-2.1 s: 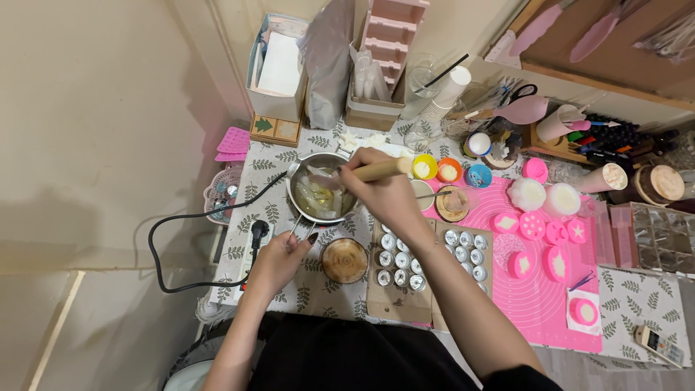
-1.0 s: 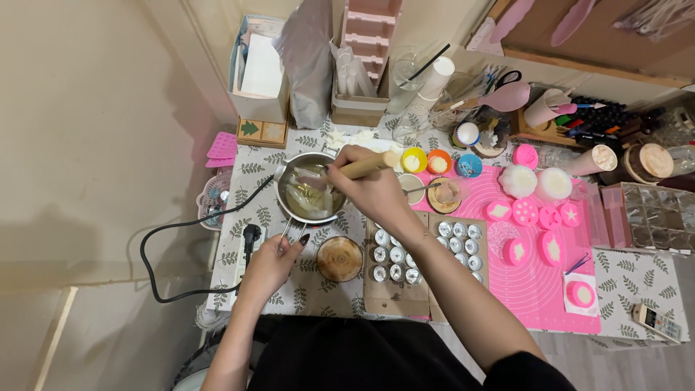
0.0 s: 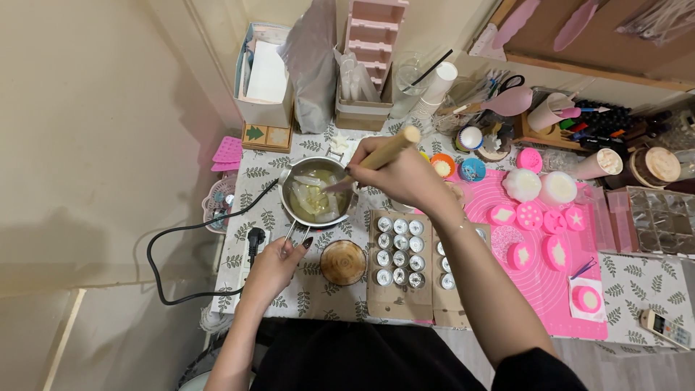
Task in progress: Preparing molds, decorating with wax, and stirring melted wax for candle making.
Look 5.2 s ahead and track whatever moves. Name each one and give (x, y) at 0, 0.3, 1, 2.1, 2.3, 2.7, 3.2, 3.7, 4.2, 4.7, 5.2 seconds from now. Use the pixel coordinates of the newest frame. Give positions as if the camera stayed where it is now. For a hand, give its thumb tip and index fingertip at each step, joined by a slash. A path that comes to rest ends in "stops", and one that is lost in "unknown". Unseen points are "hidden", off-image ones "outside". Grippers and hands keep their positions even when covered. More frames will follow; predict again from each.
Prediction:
pink silicone spatula with wooden handle: (369, 163) (357, 165) (358, 176) (356, 202) (382, 192) (360, 167) (337, 177) (382, 169) (343, 164) (361, 187) (358, 164)
right hand: (352, 171)/(359, 172) (346, 171)/(351, 172) (342, 188)/(348, 185) (348, 222)/(339, 212) (374, 210)/(363, 203) (353, 184)/(342, 177) (329, 188)/(322, 183) (375, 185)/(364, 180) (331, 162)/(332, 164) (354, 204)/(346, 199) (350, 172)/(341, 167)

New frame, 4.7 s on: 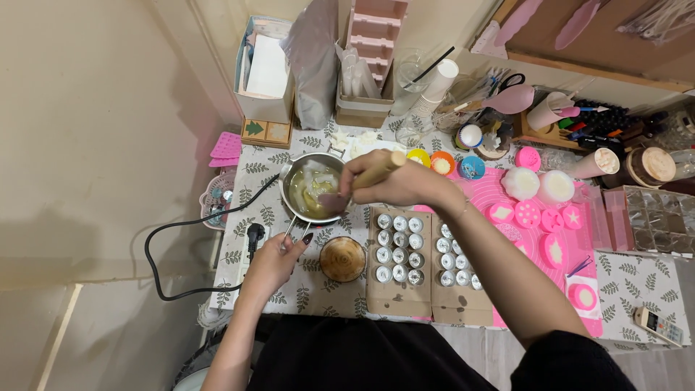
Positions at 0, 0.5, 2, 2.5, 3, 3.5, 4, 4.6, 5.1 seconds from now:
pink silicone spatula with wooden handle: (361, 182) (358, 159) (341, 171) (354, 161) (347, 176) (335, 163) (381, 167) (348, 164) (336, 176)
right hand: (353, 200)/(346, 194) (349, 167)/(341, 162) (330, 179)/(328, 174) (344, 172)/(340, 166) (338, 187)/(333, 183) (326, 165)/(327, 163) (372, 180)/(363, 178) (337, 170)/(333, 168) (325, 183)/(324, 182)

